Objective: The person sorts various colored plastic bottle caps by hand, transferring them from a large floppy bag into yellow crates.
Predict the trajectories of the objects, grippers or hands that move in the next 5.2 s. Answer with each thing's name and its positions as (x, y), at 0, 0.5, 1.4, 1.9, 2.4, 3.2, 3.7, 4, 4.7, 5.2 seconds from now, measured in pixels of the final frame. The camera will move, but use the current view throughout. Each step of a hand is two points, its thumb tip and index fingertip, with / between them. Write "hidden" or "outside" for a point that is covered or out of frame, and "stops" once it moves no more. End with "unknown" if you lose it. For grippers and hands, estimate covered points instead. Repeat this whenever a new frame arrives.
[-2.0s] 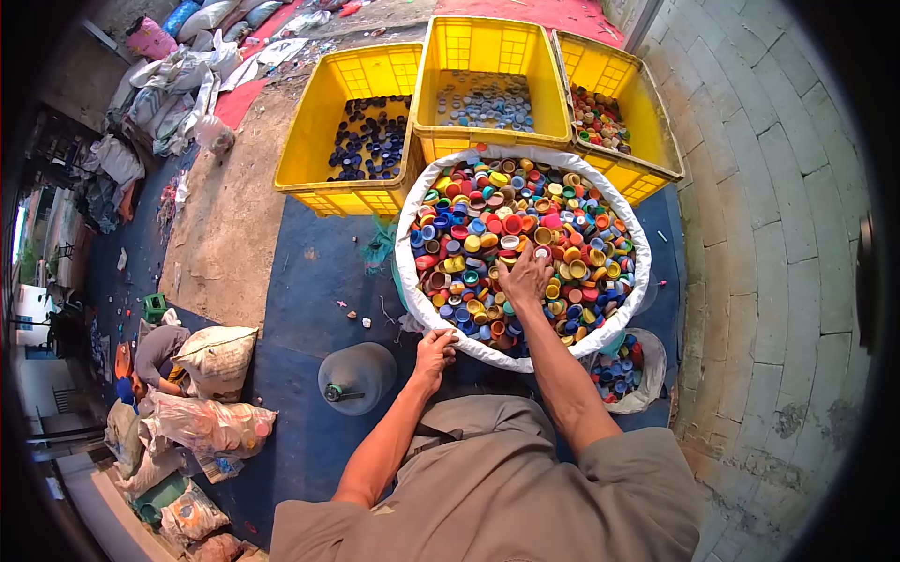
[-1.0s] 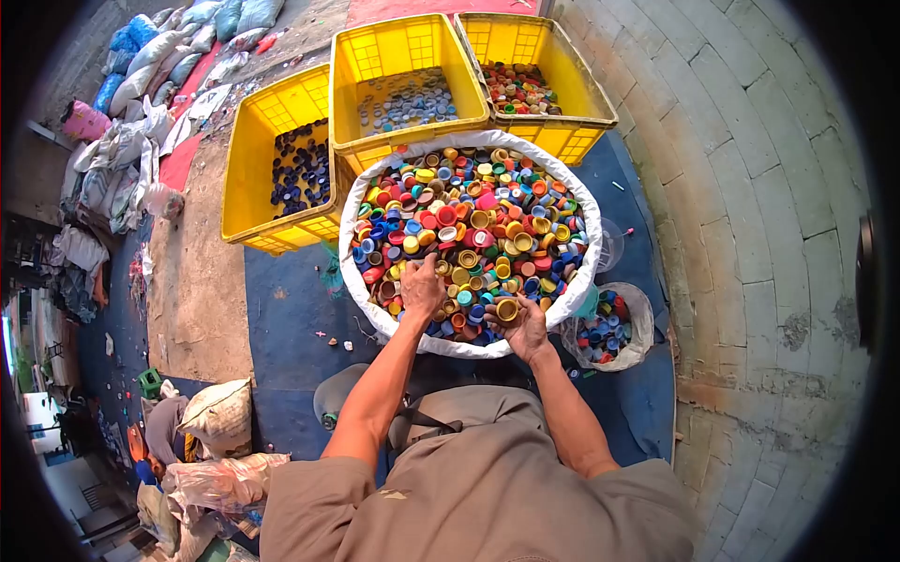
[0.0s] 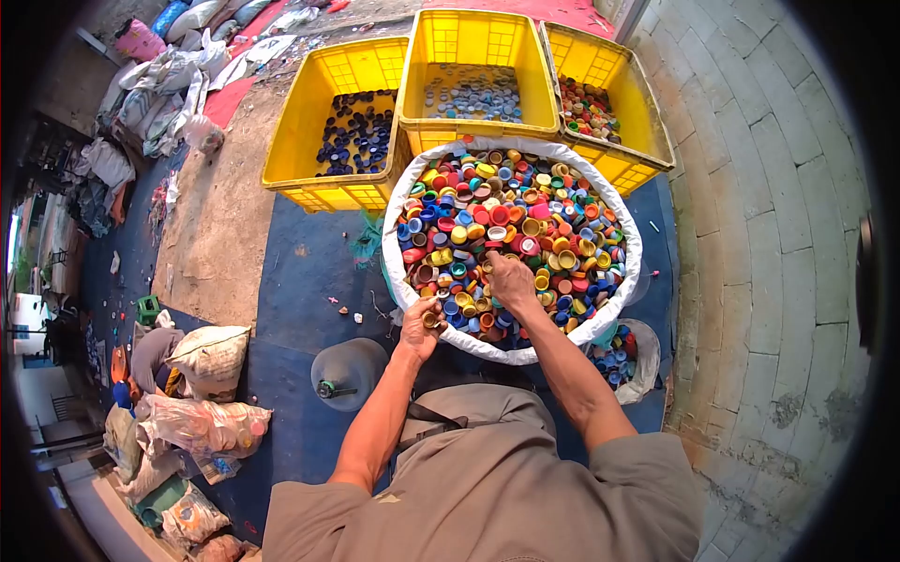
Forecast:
bunch of gold bottle caps: (489, 266) (512, 292) (553, 341) (546, 331) (530, 317) hidden hidden hidden hidden hidden
bunch of gold bottle caps: (432, 319) (445, 322) (478, 291) (497, 272) (489, 292) hidden hidden hidden hidden hidden
left hand: (433, 297)/(433, 297) (446, 298)/(447, 303) (526, 270)/(514, 252) (488, 253)/(507, 262) (482, 271)/(498, 272) (566, 99)/(581, 138) (449, 257)/(461, 267) (448, 296)/(458, 306) (440, 319)/(446, 324) (462, 309)/(461, 310)
right hand: (494, 272)/(494, 261) (492, 272)/(491, 262) (560, 333)/(552, 324) (554, 321)/(542, 313) (539, 314)/(529, 297) (668, 179)/(643, 168) (567, 319)/(562, 312) (545, 311)/(545, 304) (517, 254)/(523, 219) (529, 265)/(545, 241)

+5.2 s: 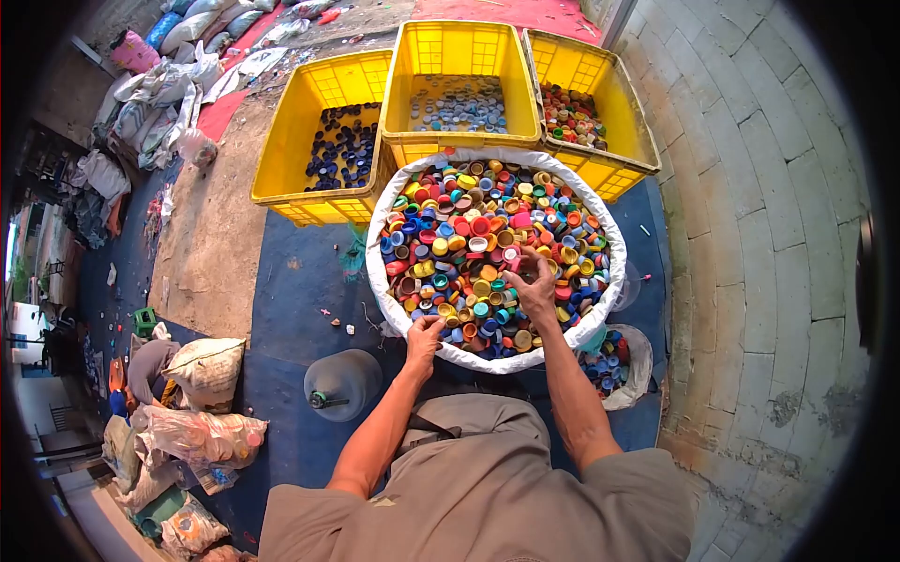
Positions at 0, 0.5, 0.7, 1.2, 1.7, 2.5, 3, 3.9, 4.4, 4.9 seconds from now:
bunch of red bottle caps: (527, 270) (532, 344) (539, 352) (524, 333) (454, 225) (446, 260) (479, 308) (488, 333) (490, 333) (502, 340)
bunch of red bottle caps: hidden hidden hidden (453, 271) (385, 344) hidden hidden (418, 251) (446, 283) (453, 287)
left hand: (444, 320)/(443, 321) (470, 258)/(471, 242) (471, 256)/(476, 240) (451, 274)/(454, 264) (381, 319)/(381, 326) (405, 265)/(398, 254) (413, 256)/(401, 242) (425, 257)/(406, 243) (455, 291)/(435, 274) (464, 296)/(458, 280)
right hand: (507, 275)/(524, 250) (542, 334)/(534, 327) (549, 343)/(542, 335) (525, 314)/(524, 320) (437, 244)/(434, 225) (444, 271)/(450, 251) (484, 310)/(494, 297) (494, 322)/(494, 312) (496, 324)/(492, 309) (509, 329)/(505, 315)

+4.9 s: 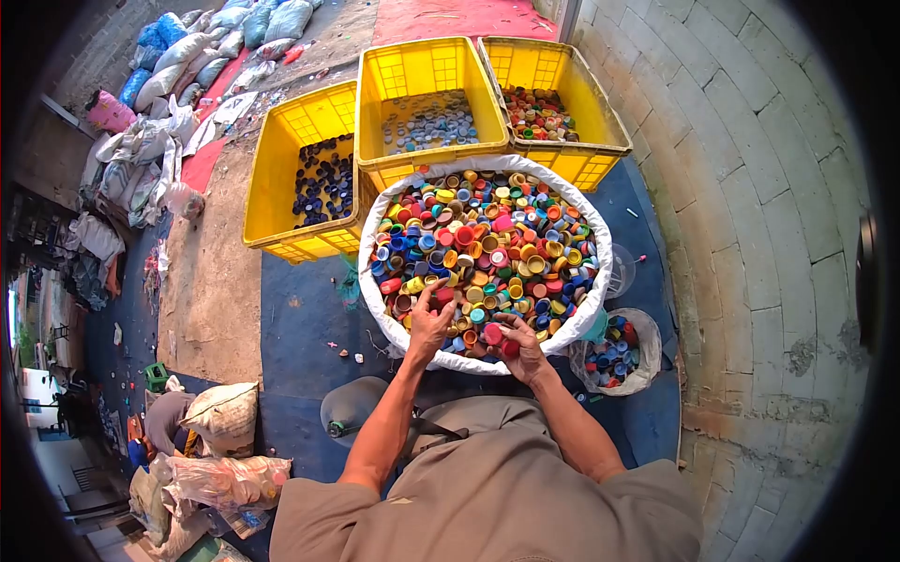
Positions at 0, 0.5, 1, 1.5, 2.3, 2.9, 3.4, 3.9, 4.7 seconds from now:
bunch of red bottle caps: (499, 340) (512, 332) (582, 126) hidden hidden hidden hidden hidden hidden
bunch of red bottle caps: (443, 296) (454, 324) (547, 110) hidden hidden hidden hidden hidden hidden
bunch of yellow bottle caps: hidden hidden hidden hidden hidden (461, 311) (495, 312) (524, 341) hidden
left hand: (455, 303)/(448, 289) (448, 301)/(461, 298) (492, 108)/(528, 131) (406, 280)/(420, 282) (419, 330)/(421, 330) (453, 307)/(456, 307) (447, 309)/(428, 296) (412, 290)/(406, 263) (389, 292)/(400, 283)
right hand: (504, 327)/(499, 315) (525, 322)/(508, 311) (622, 181)/(598, 163) (545, 322)/(543, 309) (448, 287)/(453, 262) (461, 321)/(471, 291) (507, 306)/(499, 301) (535, 317)/(525, 331) (490, 308)/(486, 298)

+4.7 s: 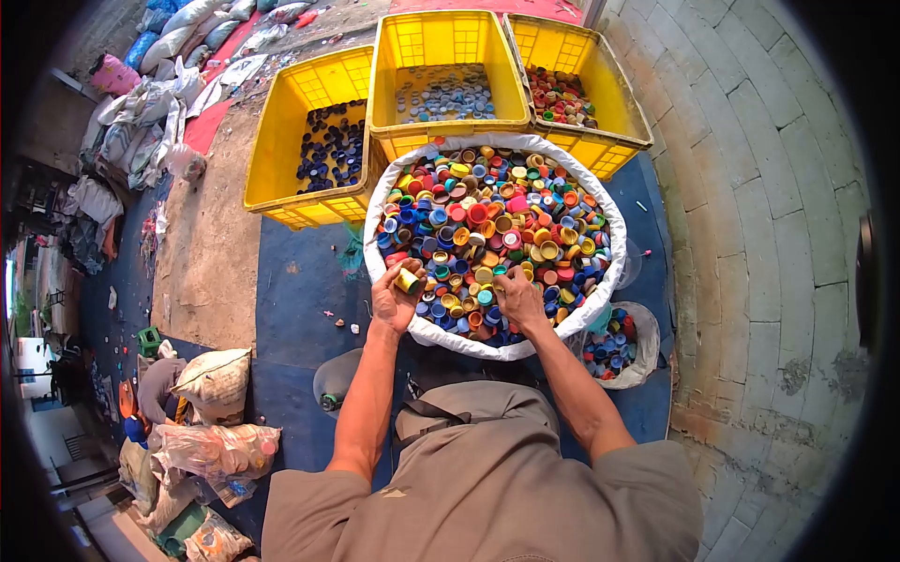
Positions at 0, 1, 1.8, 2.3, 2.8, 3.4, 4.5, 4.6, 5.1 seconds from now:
bunch of yellow bottle caps: (409, 282) (438, 287) (428, 296) (436, 298) (442, 300) (484, 297) hidden hidden hidden
left hand: (397, 267)/(409, 258) (426, 276)/(437, 272) (422, 280)/(430, 273) (441, 312)/(441, 299) (447, 303)/(445, 296) (477, 274)/(492, 273) (415, 299)/(425, 304) (417, 307)/(421, 309) (401, 316)/(403, 315)
right hand: (500, 291)/(497, 281) (452, 309)/(458, 297) (467, 304)/(473, 290) (533, 309)/(520, 297) (528, 318)/(513, 300) (548, 310)/(534, 292) (511, 309)/(513, 295) (492, 301)/(495, 284) (466, 278)/(459, 252)

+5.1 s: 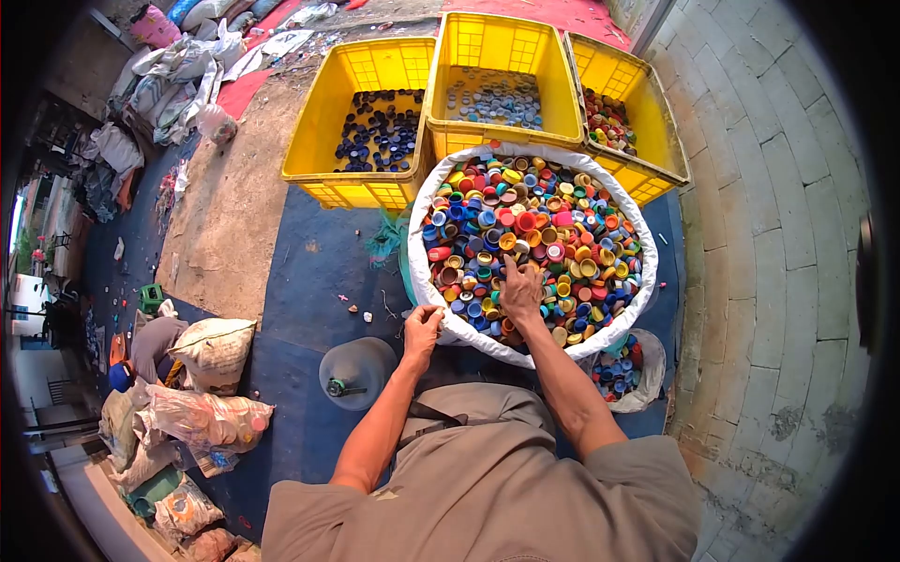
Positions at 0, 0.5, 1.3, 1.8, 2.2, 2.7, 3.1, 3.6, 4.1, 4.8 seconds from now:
bunch of blue bottle caps: hidden hidden (537, 319) hidden hidden hidden (499, 251) (523, 297) (524, 307) (367, 127)
bunch of blue bottle caps: hidden hidden (472, 241) (439, 270) (431, 281) (424, 314) hidden hidden hidden (336, 137)
left hand: (441, 311)/(441, 311) (457, 273)/(455, 248) (479, 247)/(476, 233) (430, 264)/(441, 259) (421, 272)/(430, 266) (417, 290)/(423, 295) (436, 274)/(427, 280) (455, 224)/(450, 195) (454, 196)/(458, 200) (282, 139)/(330, 149)
right hand: (509, 283)/(507, 256) (512, 294)/(525, 277) (548, 296)/(541, 310) (448, 282)/(445, 249) (468, 285)/(471, 269) (498, 253)/(497, 243) (490, 256)/(495, 249) (536, 300)/(533, 292) (539, 303)/(523, 288) (408, 152)/(396, 144)

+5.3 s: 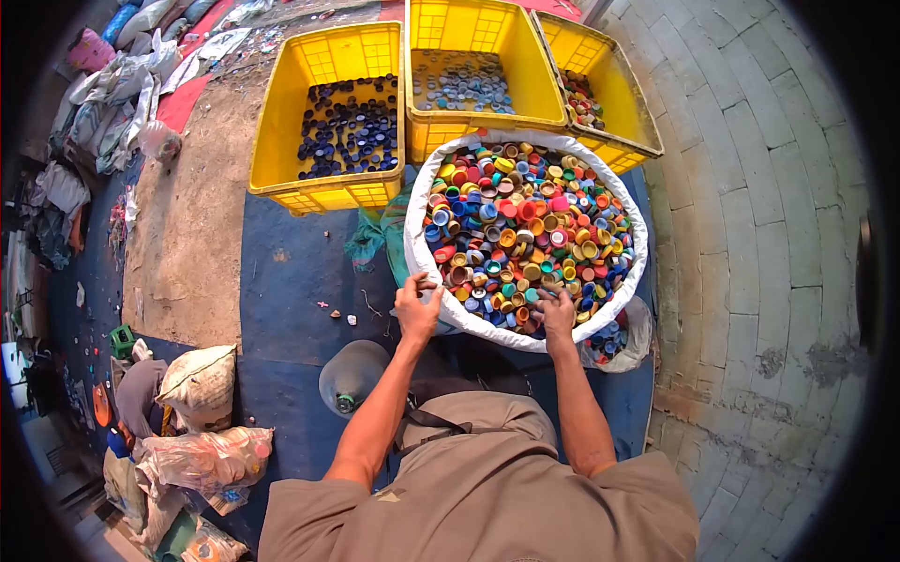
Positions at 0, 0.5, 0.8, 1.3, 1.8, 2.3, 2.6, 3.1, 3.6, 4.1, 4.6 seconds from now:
dark blue bottle cap: hidden (556, 323) (562, 324) (527, 297) (515, 297) (520, 296) (523, 297) (528, 300) (525, 311) hidden hidden
small orange bottle cap: hidden hidden hidden (528, 297) (518, 295) (524, 292) (540, 279) hidden hidden hidden hidden
dark blue bottle cap: hidden hidden hidden hidden hidden hidden hidden hidden hidden (610, 318) (623, 352)
left hand: (441, 289)/(425, 274) (498, 295)/(497, 279) (505, 291)/(496, 283) (520, 289)/(520, 284) (498, 282)/(513, 283) (508, 283)/(520, 278) (509, 288)/(517, 281) (527, 292)/(527, 285) (529, 286)/(532, 292) (586, 303)/(575, 294) (591, 293)/(591, 279)
right hand: (540, 300)/(546, 285) (552, 331)/(556, 314) (556, 330)/(560, 313) (527, 310)/(539, 288) (522, 311)/(532, 287) (519, 313)/(532, 290) (520, 308)/(534, 292) (524, 315)/(535, 301) (587, 315)/(608, 302) (607, 317)/(618, 311) (632, 353)/(628, 343)

